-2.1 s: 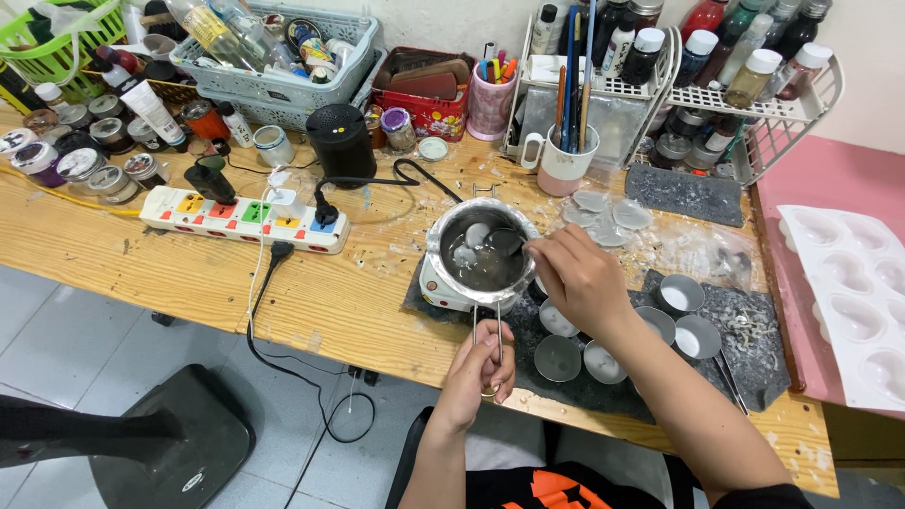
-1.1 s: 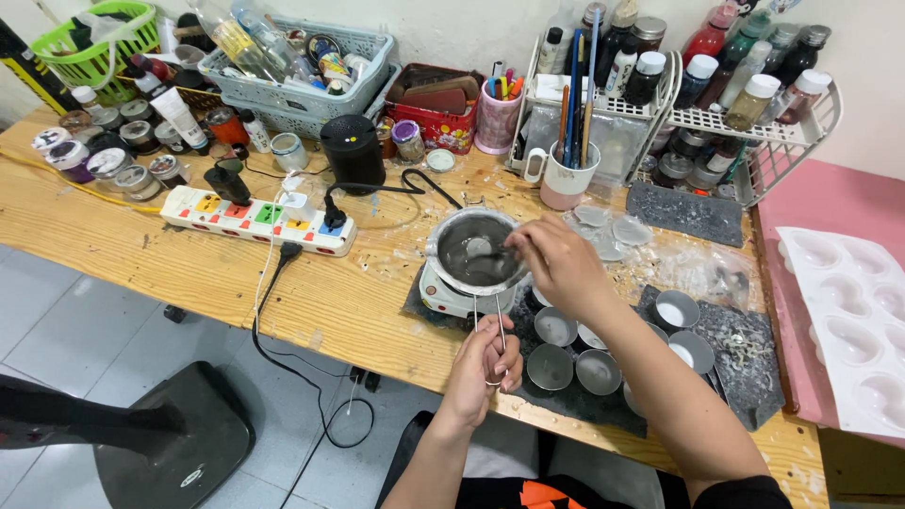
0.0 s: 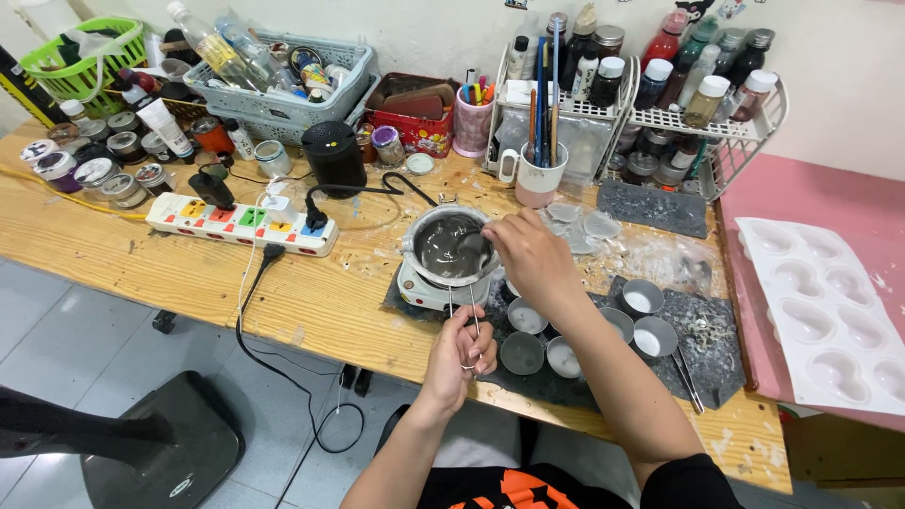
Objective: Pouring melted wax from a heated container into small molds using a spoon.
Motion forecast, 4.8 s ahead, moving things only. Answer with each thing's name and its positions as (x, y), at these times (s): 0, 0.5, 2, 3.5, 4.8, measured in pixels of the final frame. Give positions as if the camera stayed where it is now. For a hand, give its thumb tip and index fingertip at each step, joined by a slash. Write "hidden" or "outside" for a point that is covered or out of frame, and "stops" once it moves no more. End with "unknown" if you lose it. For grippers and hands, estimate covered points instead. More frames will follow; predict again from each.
metal spoon: (478, 238) (481, 230) (490, 228) (507, 245) (488, 230)
left hand: (462, 310)/(482, 320) (467, 312)/(482, 319) (463, 312)/(480, 315) (481, 319)/(493, 325) (469, 315)/(483, 319)
right hand: (487, 240)/(490, 234) (496, 247)/(494, 237) (507, 244)/(503, 232) (528, 220)/(515, 233) (507, 236)/(500, 226)

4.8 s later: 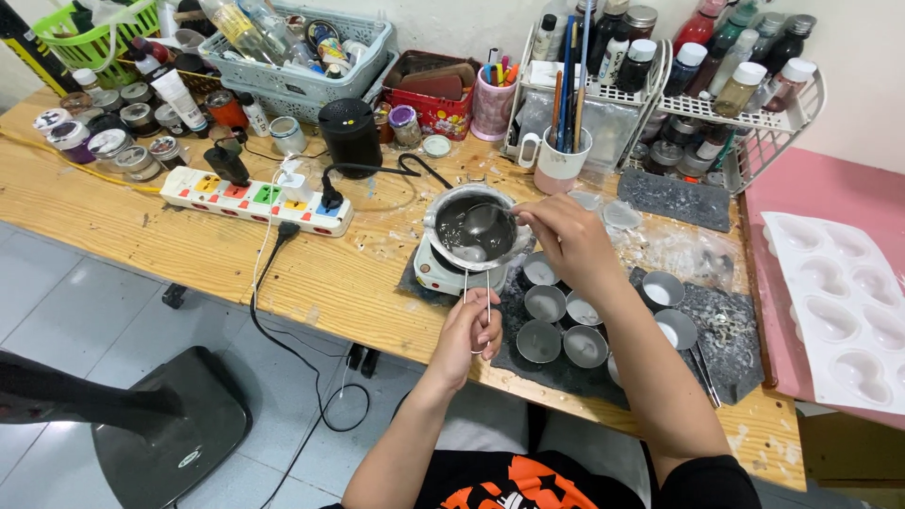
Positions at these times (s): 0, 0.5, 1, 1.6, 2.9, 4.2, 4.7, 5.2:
metal spoon: (505, 212) (509, 234) (512, 213) (513, 207) (494, 222) (509, 222) (509, 212) (515, 229)
right hand: (524, 218)/(517, 208) (526, 214)/(514, 223) (543, 197)/(529, 201) (539, 211)/(532, 205) (518, 227)/(509, 219) (533, 218)/(524, 215) (531, 230)/(527, 220) (549, 209)/(534, 216)

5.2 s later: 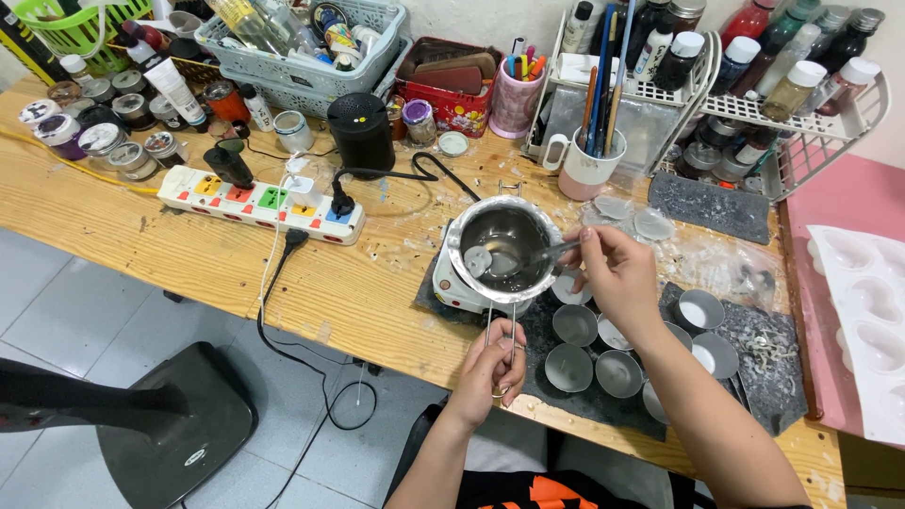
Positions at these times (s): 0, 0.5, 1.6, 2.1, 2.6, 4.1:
metal spoon: (544, 254) (543, 221) (529, 253) (554, 217) (545, 235) (549, 234)
left hand: (505, 338)/(521, 344) (504, 338)/(520, 343) (503, 345)/(517, 345) (499, 344)/(514, 345) (461, 326)/(487, 340) (469, 325)/(501, 345)
right hand: (585, 234)/(566, 240) (574, 238)/(568, 231) (575, 237)/(557, 241) (605, 222)/(592, 216) (560, 252)/(561, 247) (583, 241)/(577, 239)

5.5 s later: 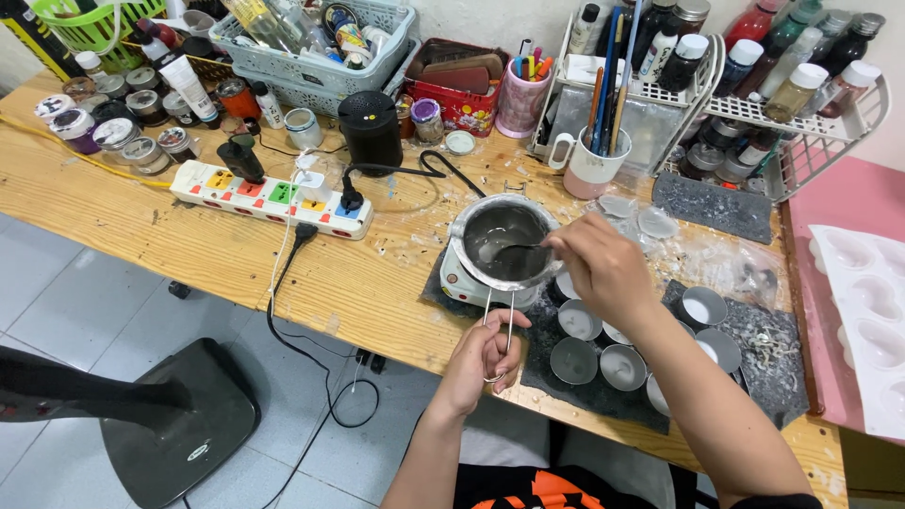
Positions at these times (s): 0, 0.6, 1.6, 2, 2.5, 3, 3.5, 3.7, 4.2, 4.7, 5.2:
metal spoon: (532, 247) (532, 226) (543, 234) (538, 226) (543, 254) (540, 246) (536, 249) (541, 233) (539, 236) (544, 255) (547, 240)
right hand: (552, 245)/(552, 242) (549, 240)/(548, 233) (562, 249)/(564, 242) (553, 249)/(554, 239) (576, 233)/(567, 241) (596, 219)/(576, 229) (558, 258)/(558, 253) (561, 247)/(563, 244) (562, 241)/(563, 241) (577, 235)/(561, 245) (601, 226)/(584, 226)

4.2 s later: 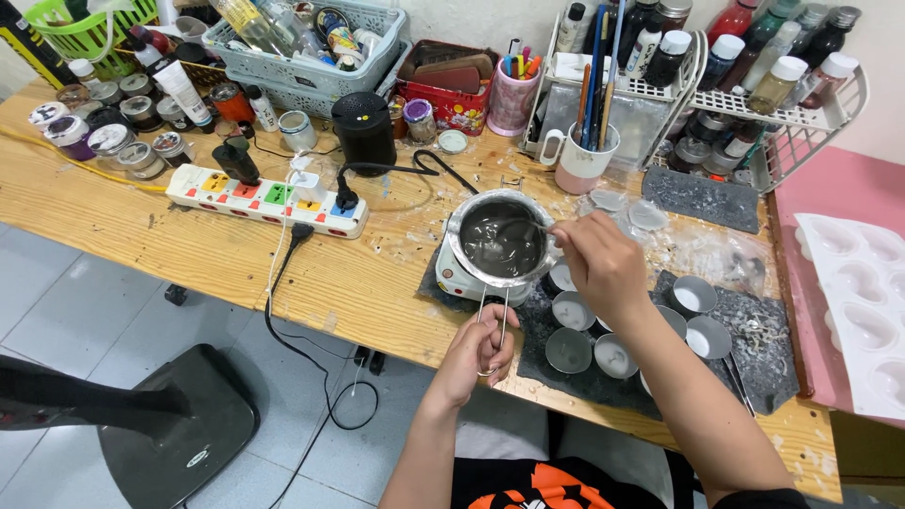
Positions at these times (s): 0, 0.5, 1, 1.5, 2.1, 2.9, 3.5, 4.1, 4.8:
metal spoon: (534, 226) (540, 246) (542, 231) (538, 221) (534, 241) (539, 248) (540, 227) (535, 226) (523, 223)
right hand: (557, 230)/(558, 230) (571, 225)/(556, 235) (594, 215)/(578, 216) (558, 238)/(559, 233) (579, 221)/(561, 227) (573, 225)/(558, 234) (570, 231)/(563, 224) (548, 245)/(553, 240) (545, 237)/(539, 225)

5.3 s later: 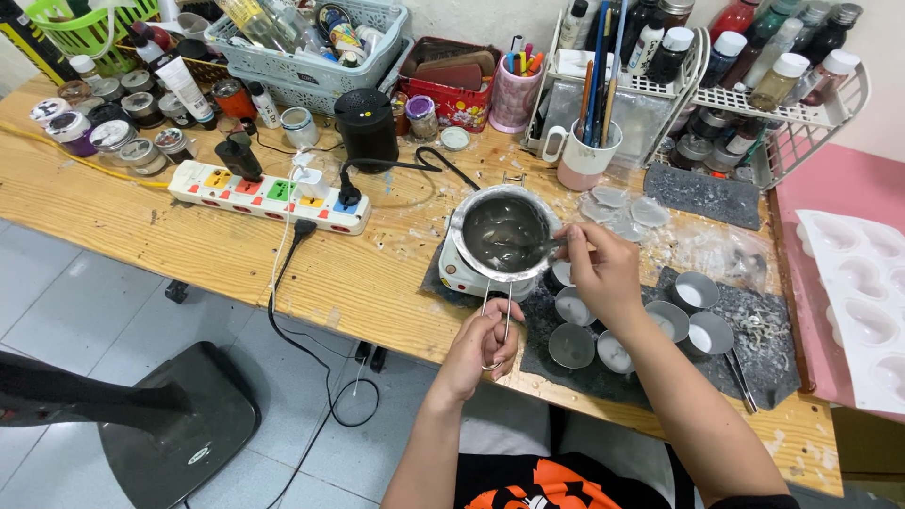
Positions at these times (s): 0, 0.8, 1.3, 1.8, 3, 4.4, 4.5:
metal spoon: (540, 249) (529, 237) (534, 239) (540, 240) (547, 227) (557, 244) (557, 244)
right hand: (571, 231)/(559, 235) (555, 248)/(552, 243) (564, 237)/(558, 238) (575, 228)/(568, 233) (572, 242)/(568, 240) (727, 238)/(707, 230) (758, 264)/(741, 255)

